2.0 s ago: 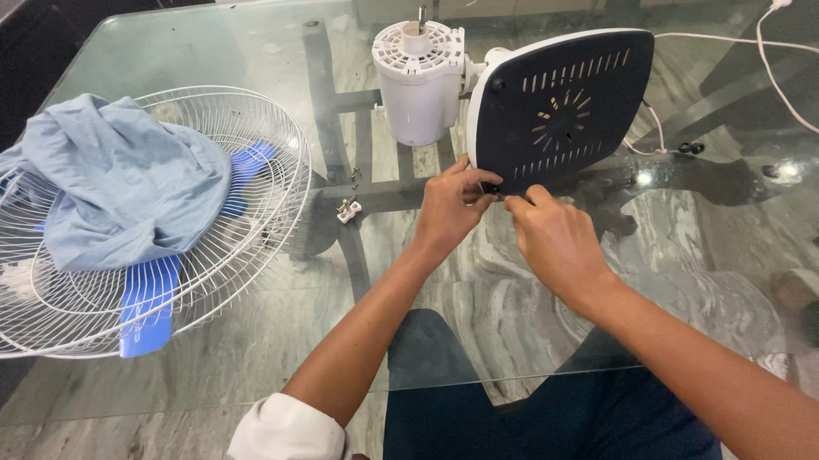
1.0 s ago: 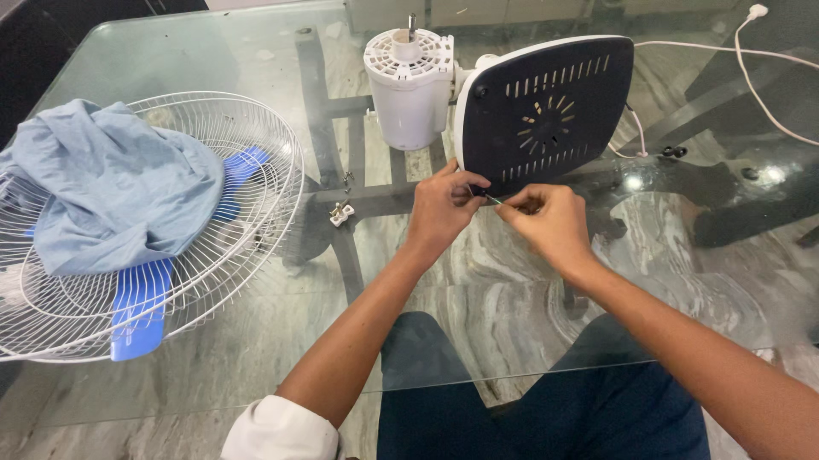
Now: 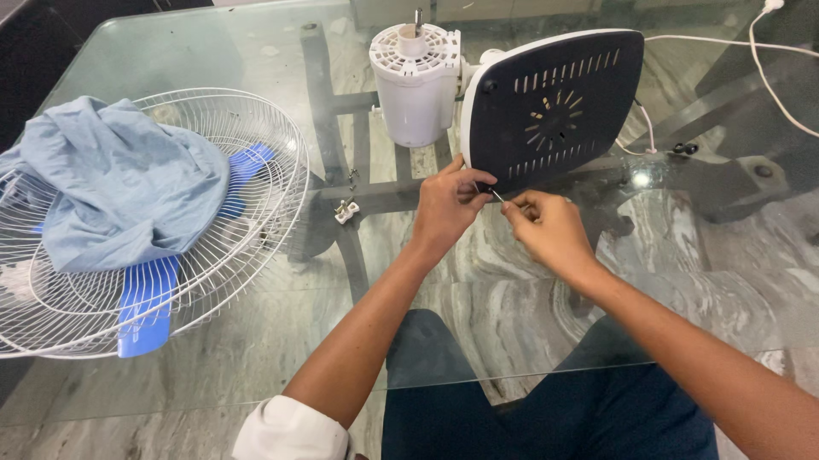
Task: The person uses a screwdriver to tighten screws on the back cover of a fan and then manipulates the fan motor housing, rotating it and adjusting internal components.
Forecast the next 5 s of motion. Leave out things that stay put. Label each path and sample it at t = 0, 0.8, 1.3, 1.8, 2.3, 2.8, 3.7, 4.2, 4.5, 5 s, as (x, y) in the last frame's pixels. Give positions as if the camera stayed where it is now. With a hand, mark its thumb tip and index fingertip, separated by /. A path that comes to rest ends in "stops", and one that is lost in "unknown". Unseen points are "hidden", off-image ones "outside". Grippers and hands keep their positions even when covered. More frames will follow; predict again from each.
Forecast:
right hand: (505, 207)/(506, 214) (507, 211)/(512, 208) (507, 202)/(510, 206) (506, 201)/(500, 211) (518, 208)/(521, 199) (524, 210)/(521, 197) (523, 211)/(522, 198) (519, 217)/(515, 201) (522, 217)/(509, 198) (502, 204)/(511, 208)

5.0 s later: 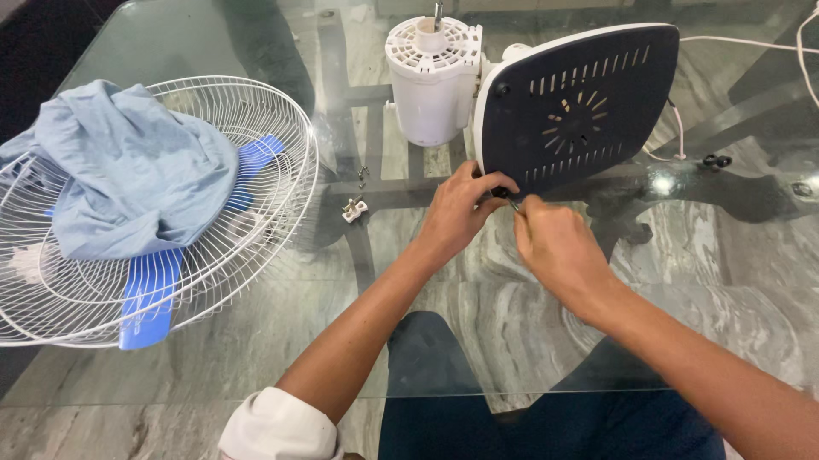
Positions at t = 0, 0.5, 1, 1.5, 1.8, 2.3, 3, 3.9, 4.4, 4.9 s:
green-handled screwdriver: (521, 211) (531, 221) (525, 215) (531, 231) (531, 229) (526, 209) (537, 226) (535, 222) (528, 211) (531, 218)
right hand: (515, 212)/(525, 217) (522, 203)/(515, 213) (512, 214)/(518, 206) (518, 209)/(512, 214) (518, 201)/(507, 208) (507, 202)/(519, 196) (517, 197)/(518, 205) (513, 193)/(505, 204) (509, 206)/(512, 216) (524, 224)/(520, 200)

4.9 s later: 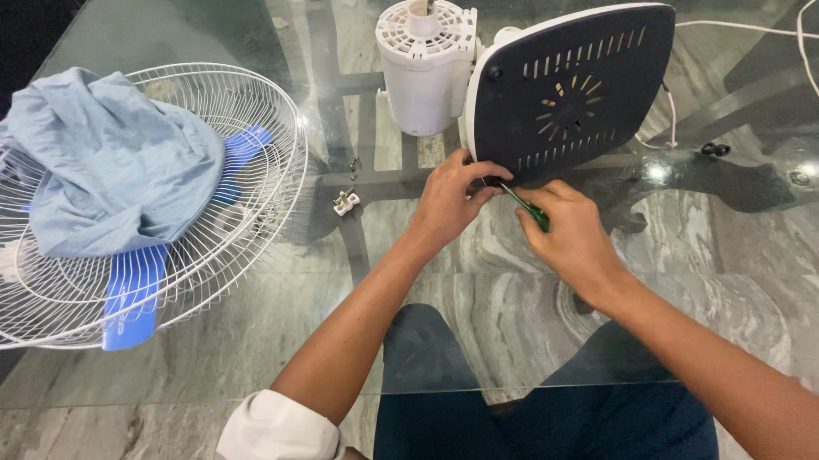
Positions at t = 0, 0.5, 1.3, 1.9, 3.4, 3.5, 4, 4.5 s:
table fan body with black base cover: (571, 95) (570, 94) (566, 90) (565, 97) (568, 92) (571, 92) (564, 104) (548, 104)
green-handled screwdriver: (529, 208) (525, 201) (521, 208) (527, 211) (545, 223) (578, 228) (760, 140) (733, 147)
left hand: (499, 192)/(508, 172) (499, 194)/(509, 171) (498, 192)/(504, 172) (499, 192)/(503, 175) (492, 187)/(505, 166) (493, 186)/(505, 167) (495, 184)/(493, 171) (478, 177)/(479, 166)
right hand: (521, 214)/(517, 189) (521, 215)/(516, 192) (513, 195)/(501, 197) (517, 186)/(512, 197) (527, 198)/(522, 212) (554, 205)/(553, 213) (721, 151)/(759, 111) (703, 152)/(713, 145)

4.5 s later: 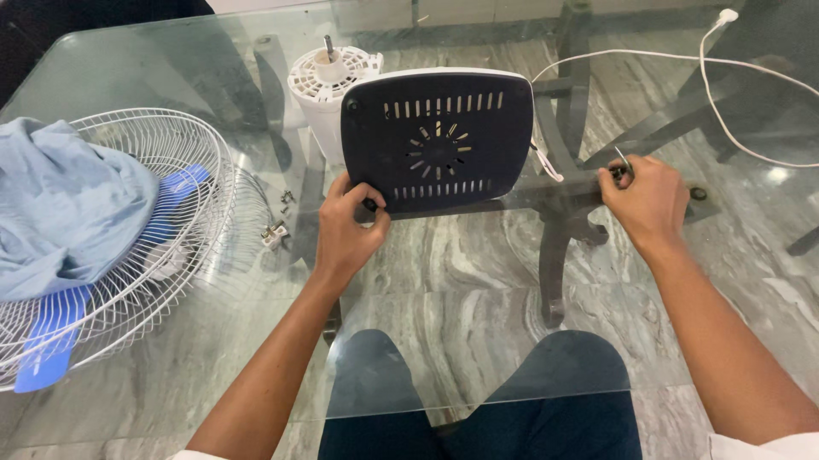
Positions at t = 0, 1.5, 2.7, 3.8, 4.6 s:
green-handled screwdriver: (628, 170) (563, 175) (572, 186) stops
small black rubber foot: (617, 174) (530, 183) stops
left hand: (380, 212)/(379, 202) (483, 179)/(508, 180) (502, 181)/(505, 177) (502, 183)/(508, 177) (504, 183)/(513, 184)
right hand: (602, 175)/(613, 168) (530, 189)/(530, 170) (522, 197)/(530, 181) (525, 197)/(534, 181) (527, 189)/(533, 178)

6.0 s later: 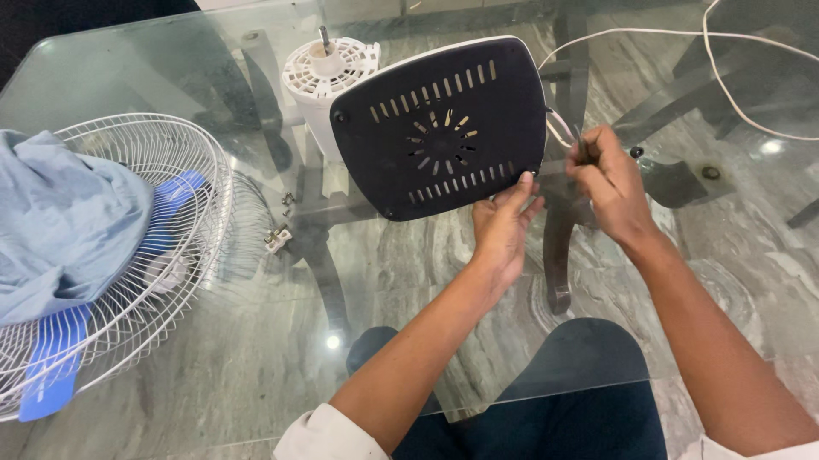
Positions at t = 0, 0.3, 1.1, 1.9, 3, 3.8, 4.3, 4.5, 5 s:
green-handled screwdriver: (586, 155) (589, 182) (555, 211) (550, 211) (547, 200) (540, 191) (553, 213) (553, 216) (537, 185)
left hand: (529, 178)/(524, 174) (528, 180)/(525, 169) (524, 180)/(514, 167) (525, 179)/(521, 172) (525, 181)/(522, 173) (527, 181)/(525, 175) (522, 175)/(514, 187) (523, 178)/(523, 178) (526, 179)/(521, 177)
right hand: (578, 167)/(578, 151) (578, 194)/(577, 157) (548, 216)/(553, 198) (533, 215)/(558, 202) (540, 199)/(549, 199) (543, 199)/(546, 198) (540, 186)/(542, 180) (534, 195)/(539, 189) (537, 189)/(548, 195)

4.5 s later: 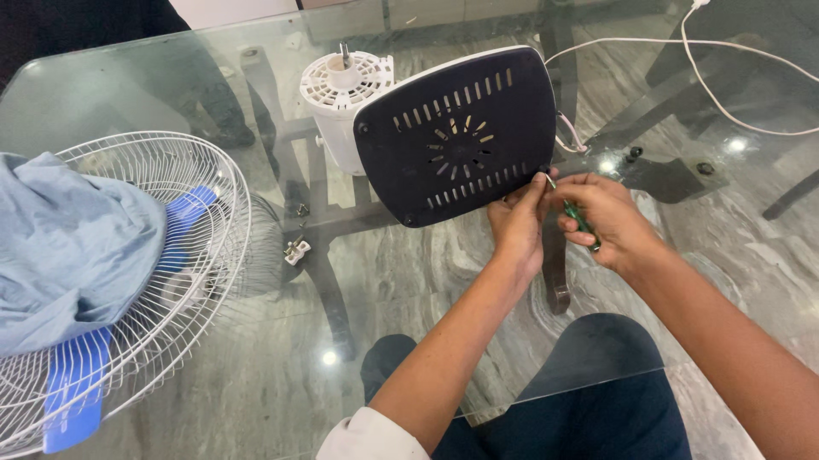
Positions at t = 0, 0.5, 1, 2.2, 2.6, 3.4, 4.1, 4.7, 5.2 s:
green-handled screwdriver: (573, 212) (559, 183) (563, 187) (556, 175) (569, 182) (561, 176) (566, 178) (576, 186) (562, 182)
right hand: (555, 194)/(558, 188) (561, 187)/(570, 192) (566, 189)/(569, 183) (564, 199)/(566, 184) (562, 184)/(562, 189) (581, 206)/(582, 194) (557, 184)/(562, 197) (569, 191)/(572, 181) (572, 210)/(573, 195)

